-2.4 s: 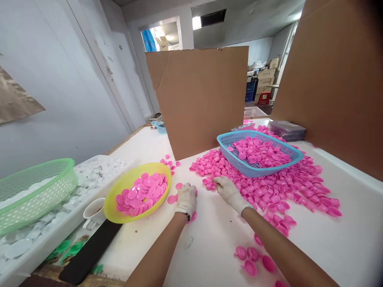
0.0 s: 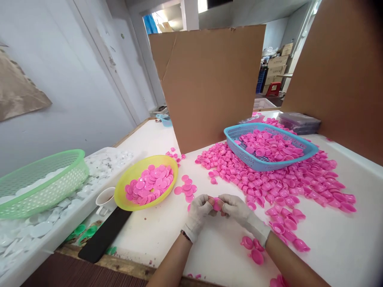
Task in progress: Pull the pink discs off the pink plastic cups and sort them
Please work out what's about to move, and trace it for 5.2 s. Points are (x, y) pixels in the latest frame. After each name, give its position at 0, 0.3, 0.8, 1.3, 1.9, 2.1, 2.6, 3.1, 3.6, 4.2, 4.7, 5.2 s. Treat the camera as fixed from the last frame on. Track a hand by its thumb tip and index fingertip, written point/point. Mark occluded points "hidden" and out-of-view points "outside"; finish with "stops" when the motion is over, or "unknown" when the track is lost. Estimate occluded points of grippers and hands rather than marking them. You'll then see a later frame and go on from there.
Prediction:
pink plastic cup: (214, 181) (214, 181) (212, 189) (219, 203) (207, 198) (206, 197) (212, 200) (212, 203) (212, 203) (215, 197) (214, 200) (215, 201)
pink disc: hidden hidden (194, 191) (206, 197) (208, 204) (207, 204) (212, 205) (212, 207) (212, 208) (215, 201) (214, 205) (215, 207)
left hand: (213, 198)/(213, 202) (190, 187)/(193, 188) (193, 190)/(194, 191) (206, 196)/(203, 198) (208, 203)/(209, 199) (207, 201)/(207, 198) (211, 200)/(211, 201) (211, 201)/(211, 203) (212, 204)/(211, 204) (217, 203)/(215, 195) (214, 203)/(214, 198) (213, 207)/(214, 198)
right hand: (219, 201)/(221, 205) (234, 161)/(230, 157) (215, 187)/(212, 187) (224, 202)/(216, 200) (209, 205)/(206, 206) (210, 201)/(205, 201) (218, 201)/(214, 205) (222, 203)/(218, 210) (223, 205)/(217, 211) (216, 201)/(216, 203) (215, 205)/(213, 206) (217, 207)/(214, 205)

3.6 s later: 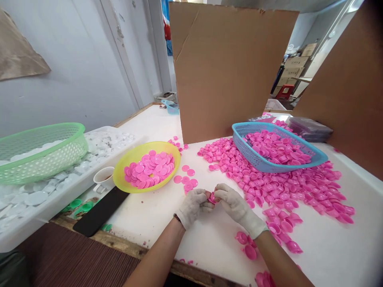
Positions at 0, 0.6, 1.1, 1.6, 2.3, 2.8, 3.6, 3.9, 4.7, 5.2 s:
pink plastic cup: (212, 197) (218, 192) (216, 194) (217, 195) (254, 151) hidden hidden hidden hidden hidden
pink disc: (212, 201) (216, 195) (215, 198) (216, 200) (253, 152) hidden hidden hidden hidden hidden
pink plastic cup: hidden hidden hidden hidden hidden (248, 197) (230, 194) (214, 197) (216, 193) (215, 197)
pink disc: hidden hidden hidden hidden hidden (203, 193) (210, 197) (212, 201) (215, 198) (214, 202)
left hand: (212, 197)/(211, 197) (219, 198)/(217, 189) (216, 197)/(216, 192) (215, 200)/(216, 192) (191, 183)/(195, 183) (202, 193)/(203, 195) (209, 196)/(210, 195) (211, 198)/(212, 198) (216, 198)/(215, 193) (214, 201)/(215, 194)
right hand: (222, 200)/(217, 205) (218, 195)/(217, 197) (216, 199)/(214, 199) (218, 201)/(215, 199) (251, 173)/(251, 165) (257, 202)/(252, 202) (235, 196)/(234, 200) (223, 199)/(218, 206) (217, 200)/(218, 201) (221, 201)/(216, 203)

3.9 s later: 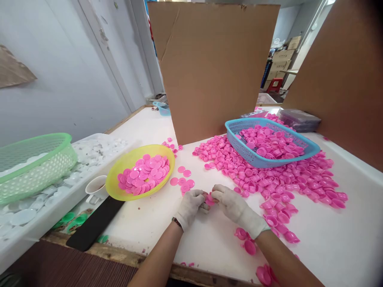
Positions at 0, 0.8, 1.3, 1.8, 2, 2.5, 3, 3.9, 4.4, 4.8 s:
pink plastic cup: hidden hidden hidden hidden hidden (238, 189) (233, 184) (213, 193) stops
pink disc: hidden hidden hidden hidden hidden hidden (209, 192) (212, 198) stops
left hand: (208, 197)/(209, 198) (212, 197)/(211, 193) (210, 201)/(211, 193) (210, 198)/(211, 197) (212, 197)/(214, 202) (186, 185)/(187, 186) (209, 189)/(206, 187) (214, 196)/(214, 196) (212, 198)/(213, 191) (211, 198)/(212, 194)
right hand: (220, 198)/(215, 204) (213, 200)/(214, 201) (218, 200)/(212, 203) (213, 202)/(215, 205) (211, 202)/(214, 206) (242, 185)/(238, 183) (236, 188)/(234, 187) (222, 196)/(218, 202) (213, 202)/(215, 201) (212, 200)/(215, 201)

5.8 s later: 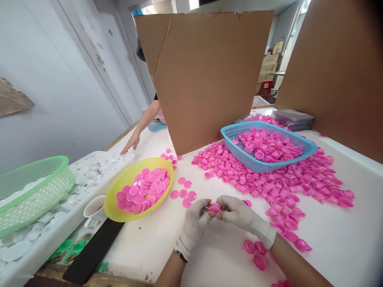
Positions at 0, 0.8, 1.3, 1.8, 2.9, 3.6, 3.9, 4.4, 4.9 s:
pink plastic cup: hidden (226, 203) (217, 199) (214, 203) (213, 201) (225, 183) hidden hidden hidden
pink disc: hidden (206, 197) (214, 203) (214, 205) (213, 206) (225, 183) hidden hidden hidden
pink plastic cup: hidden hidden hidden hidden hidden hidden (242, 189) (219, 193) (215, 200)
left hand: (212, 208)/(212, 203) (203, 195)/(206, 199) (214, 203)/(217, 205) (216, 211)/(215, 208) (210, 206)/(214, 197) (199, 196)/(201, 192) (185, 196)/(189, 195) (205, 195)/(207, 198) (213, 199)/(211, 196)
right hand: (219, 210)/(220, 209) (232, 204)/(225, 200) (219, 204)/(217, 202) (217, 208)/(217, 211) (220, 206)/(212, 204) (232, 191)/(229, 186) (247, 185)/(241, 182) (225, 194)/(225, 198) (216, 199)/(218, 204)

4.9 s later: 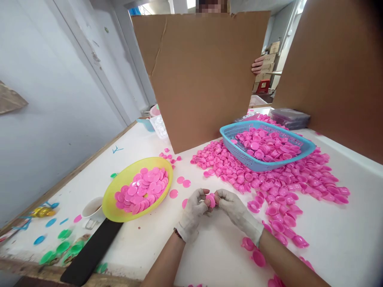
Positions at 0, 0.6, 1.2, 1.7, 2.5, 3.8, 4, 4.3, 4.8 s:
pink plastic cup: hidden hidden hidden hidden (240, 190) (214, 200) (212, 198) (212, 202) (212, 205)
left hand: (212, 198)/(210, 195) (212, 204)/(211, 197) (211, 203)/(211, 203) (190, 201)/(189, 198) (209, 205)/(207, 204) (212, 201)/(213, 196) (213, 202)/(210, 198) (211, 206)/(211, 199) (207, 211)/(211, 198)
right hand: (215, 198)/(217, 203) (217, 205)/(214, 201) (214, 205)/(216, 204) (255, 171)/(255, 163) (245, 188)/(241, 190) (217, 198)/(217, 203) (215, 203)/(215, 207) (218, 207)/(212, 204) (219, 209)/(208, 199)

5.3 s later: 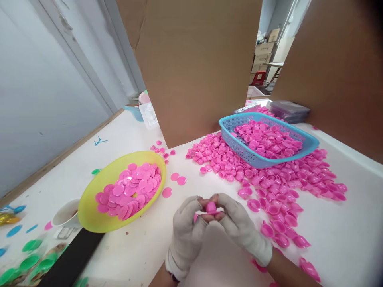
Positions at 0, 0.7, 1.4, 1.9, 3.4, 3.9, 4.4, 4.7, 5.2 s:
pink plastic cup: hidden hidden (219, 198) (216, 203) (211, 204) (214, 215) (214, 208) hidden hidden
pink disc: (196, 218) (197, 223) (216, 212) (214, 212) (212, 210) (215, 221) (215, 211) hidden hidden
pink plastic cup: hidden hidden hidden hidden (210, 180) (210, 180) (210, 180) (210, 180) (206, 187)
pink disc: (167, 192) (167, 192) (167, 192) (167, 192) (167, 192) (167, 192) (167, 192) (175, 196) (188, 202)
left hand: (209, 213)/(211, 204) (196, 220)/(197, 211) (215, 210)/(210, 209) (212, 206)/(209, 208) (208, 208)/(209, 203) (211, 219)/(213, 208) (214, 210)/(215, 211) (177, 198)/(180, 188) (189, 204)/(191, 199)
right hand: (214, 210)/(211, 209) (262, 169)/(262, 160) (227, 199)/(233, 207) (221, 205)/(228, 212) (216, 211)/(213, 214) (218, 218)/(213, 217) (216, 216)/(221, 218) (243, 166)/(237, 158) (208, 187)/(207, 185)

